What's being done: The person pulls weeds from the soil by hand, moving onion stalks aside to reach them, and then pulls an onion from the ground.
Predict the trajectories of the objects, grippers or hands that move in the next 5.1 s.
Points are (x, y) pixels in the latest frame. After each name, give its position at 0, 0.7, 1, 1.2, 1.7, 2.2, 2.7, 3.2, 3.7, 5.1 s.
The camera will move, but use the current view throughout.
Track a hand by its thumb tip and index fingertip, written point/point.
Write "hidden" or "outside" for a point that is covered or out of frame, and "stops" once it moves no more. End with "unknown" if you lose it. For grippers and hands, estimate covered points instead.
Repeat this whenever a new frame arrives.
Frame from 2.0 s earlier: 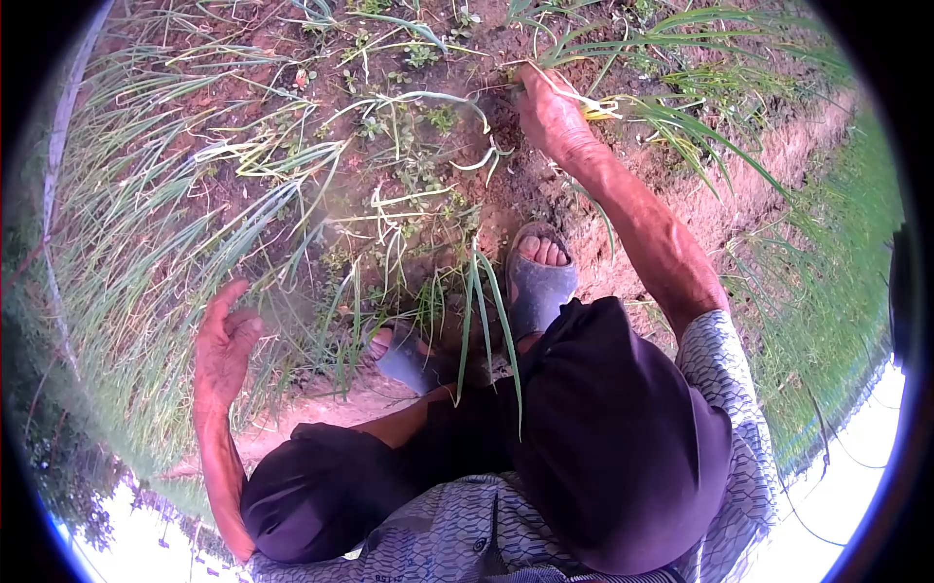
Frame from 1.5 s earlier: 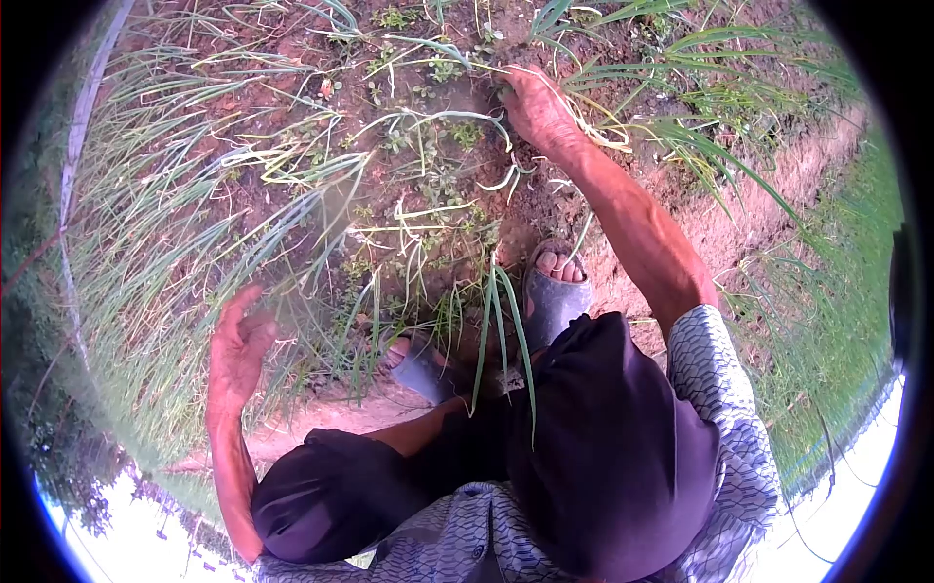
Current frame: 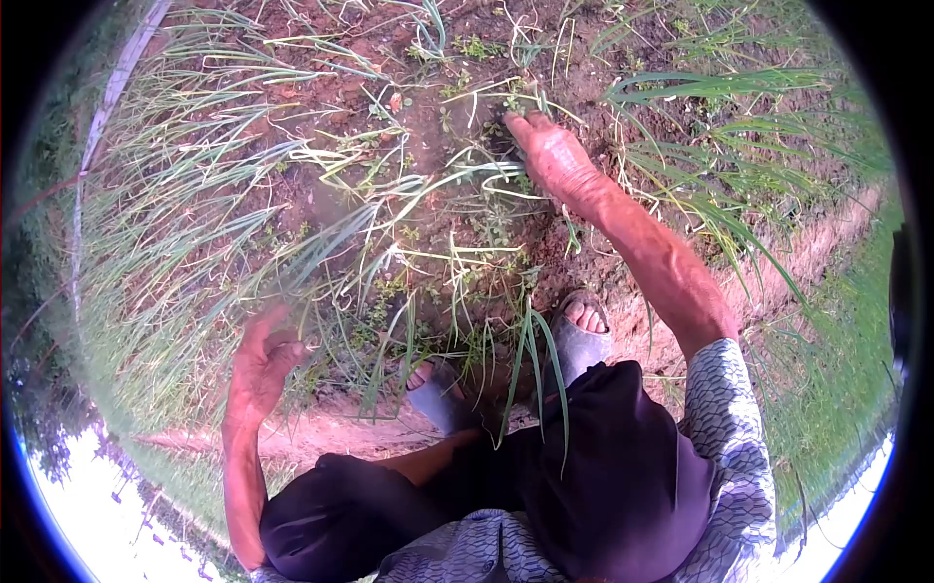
bunch of leafy green weeds: (474, 48) (474, 48) (474, 48) (474, 48) (474, 48) (474, 48) (474, 48) (474, 48) (474, 48) (493, 15)
curved pale onion stalk: (489, 169) (507, 184) (536, 169) stops
left hand: (300, 353)/(287, 312) (313, 393)/(298, 354) (333, 410)/(321, 376) (337, 414)/(324, 380) (341, 423)/(322, 394) (349, 421)/(331, 391) (340, 422)/(325, 391) (341, 433)/(329, 405) stops
right hand: (532, 148)/(511, 118) (501, 141)/(501, 138) (560, 115)/(555, 109) (534, 63)/(536, 52) (538, 29)/(538, 34) (520, 102)/(512, 78) (526, 82)/(528, 74) (520, 64)/(519, 54) (534, 34)/(537, 13) (494, 13)/(501, 7)

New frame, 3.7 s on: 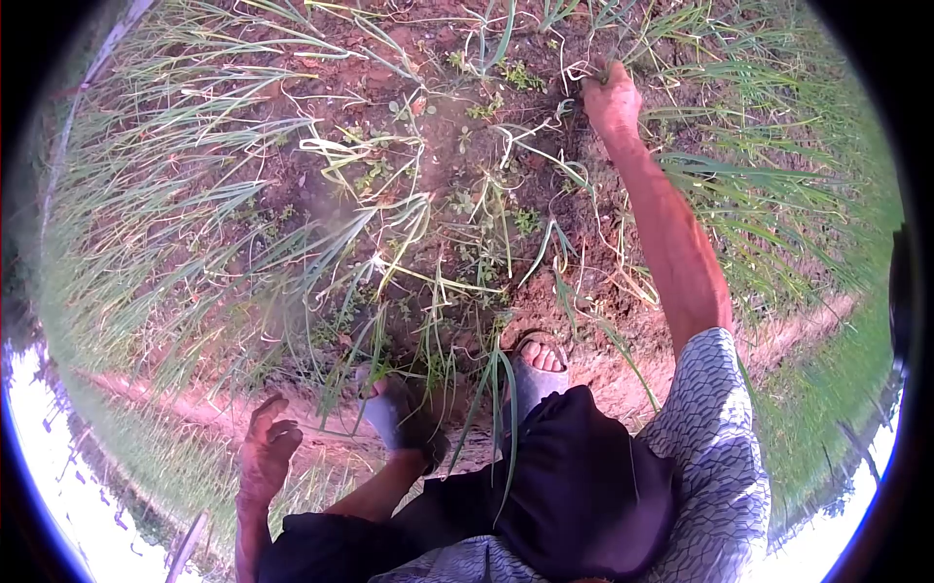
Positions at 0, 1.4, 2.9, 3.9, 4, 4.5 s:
bunch of leafy green weeds: (518, 76) (548, 47) (492, 56) (450, 59) (448, 62) (464, 36)
onion plant with blue-green leaves: (492, 44) (492, 44) (520, 39) (458, 129) (452, 134) (436, 77)
right hand: (582, 80)/(593, 59) (551, 46)/(559, 41) (502, 55)/(499, 42) (460, 62)/(452, 42) (461, 60)/(455, 51) (468, 41)/(470, 32)

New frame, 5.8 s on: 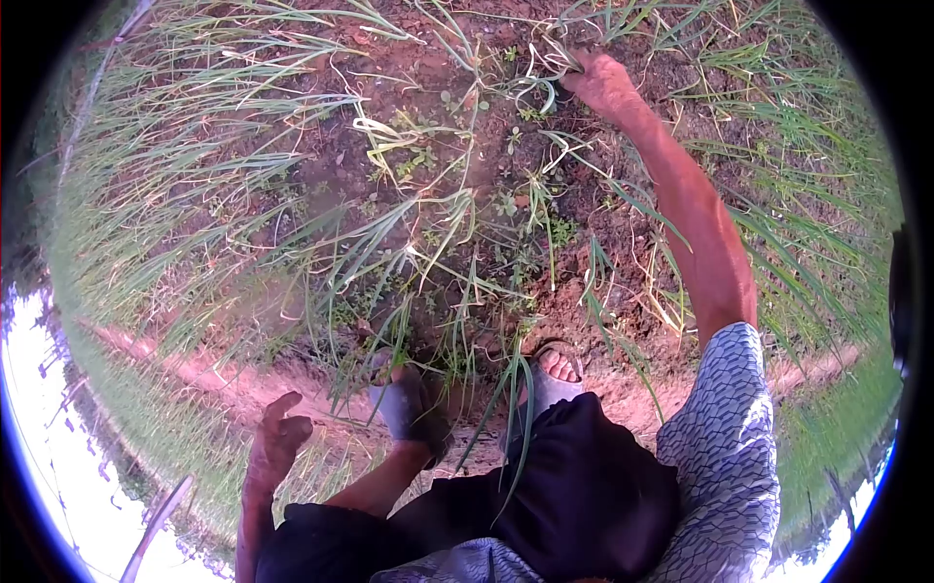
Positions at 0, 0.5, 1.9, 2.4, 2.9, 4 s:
bunch of leafy green weeds: (563, 66) (553, 72) (502, 97) (570, 63) (536, 58) (529, 105)
onion plant with blue-green leaves: (537, 79) (556, 83) (493, 118) (561, 67) (555, 112) (545, 173)
right hand: (561, 80)/(565, 59) (556, 89)/(557, 56) (509, 102)/(504, 94) (555, 65)/(561, 53) (543, 49)/(536, 40) (528, 121)/(532, 108)

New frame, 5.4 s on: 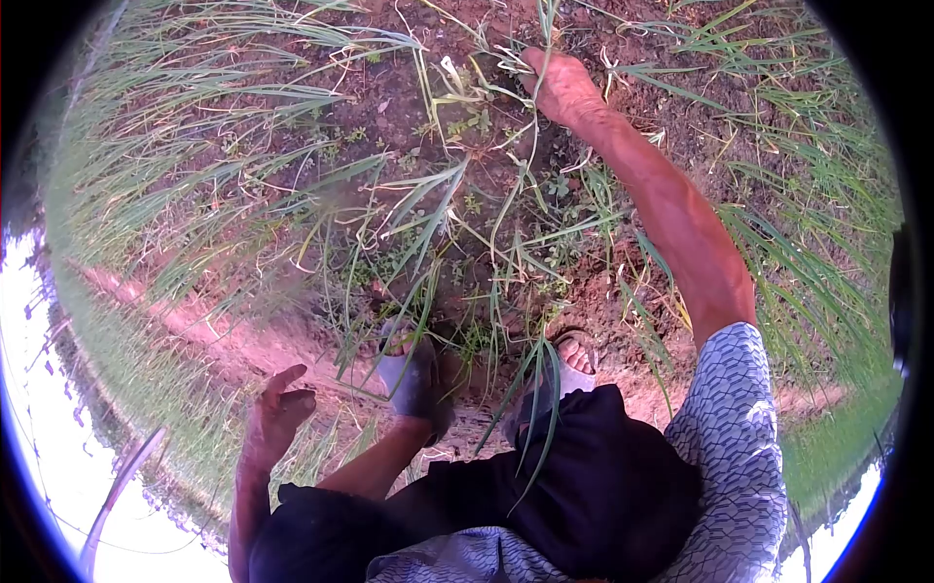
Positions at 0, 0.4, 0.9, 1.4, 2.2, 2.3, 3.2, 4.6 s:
bunch of leafy green weeds: (525, 73) (503, 77) (479, 84) (477, 83) (499, 56) (501, 57) hidden hidden
left hand: (311, 402)/(299, 370) (308, 401)/(296, 370) (311, 399)/(299, 365) (307, 408)/(296, 378) (302, 397)/(290, 362) (304, 400)/(293, 367) (347, 398)/(345, 370) (426, 364)/(428, 350)
right hand: (526, 81)/(524, 67) (505, 91)/(497, 62) (490, 91)/(488, 71) (491, 90)/(461, 73) (504, 64)/(509, 44) (507, 66)/(512, 45) unknown

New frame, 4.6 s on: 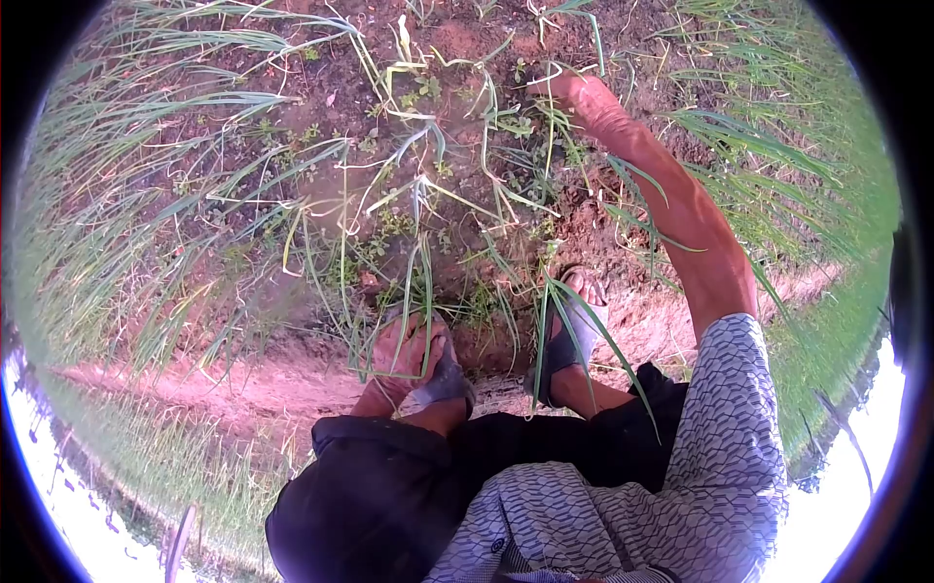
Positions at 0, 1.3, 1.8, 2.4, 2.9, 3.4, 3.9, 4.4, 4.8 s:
handful of small weeds: (514, 125) (514, 125) (514, 125) (514, 125) (550, 129) (548, 121) (542, 132) (513, 104) (592, 126)
right hand: (548, 104)/(534, 90) (595, 135)/(585, 128) (567, 149)/(567, 137) (609, 130)/(612, 121) (565, 148)/(564, 133) (545, 133)/(555, 115) (541, 143)/(549, 131) (512, 122)/(519, 112) (575, 133)/(578, 127)

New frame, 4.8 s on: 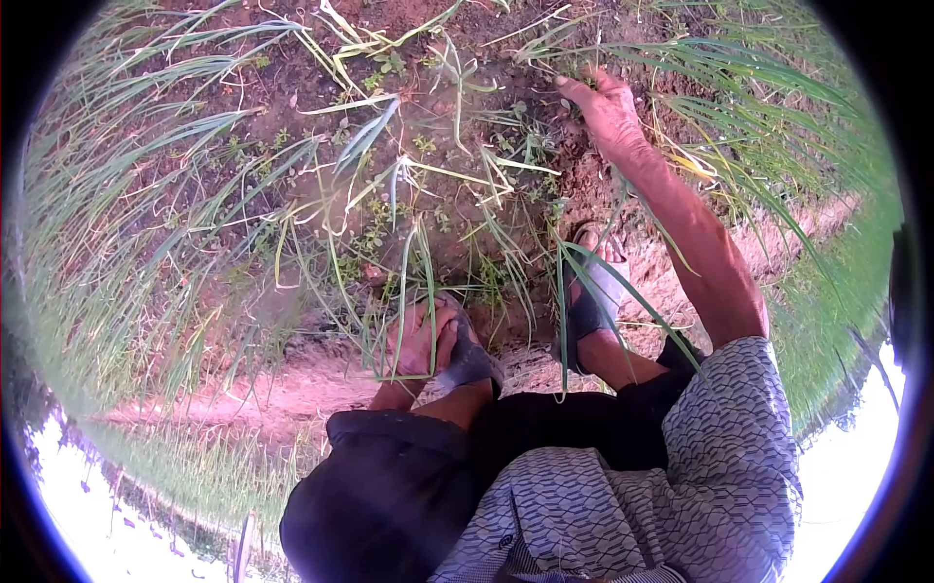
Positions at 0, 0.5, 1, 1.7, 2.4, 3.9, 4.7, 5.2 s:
onion with bent yellowish leaves: (358, 41) (358, 41) (358, 41) (358, 41) (358, 41) (340, 58) (369, 40) (421, 20)
handful of small weeds: (575, 70) (511, 94) (532, 106) (485, 75) (470, 48) (360, 68) (400, 40) (438, 29)
right hand: (559, 81)/(562, 74) (529, 114)/(504, 96) (553, 139)/(529, 121) (491, 80)/(492, 67) (471, 58)/(471, 43) (393, 80)/(373, 77) (424, 45)/(421, 26) (443, 49)/(441, 45)

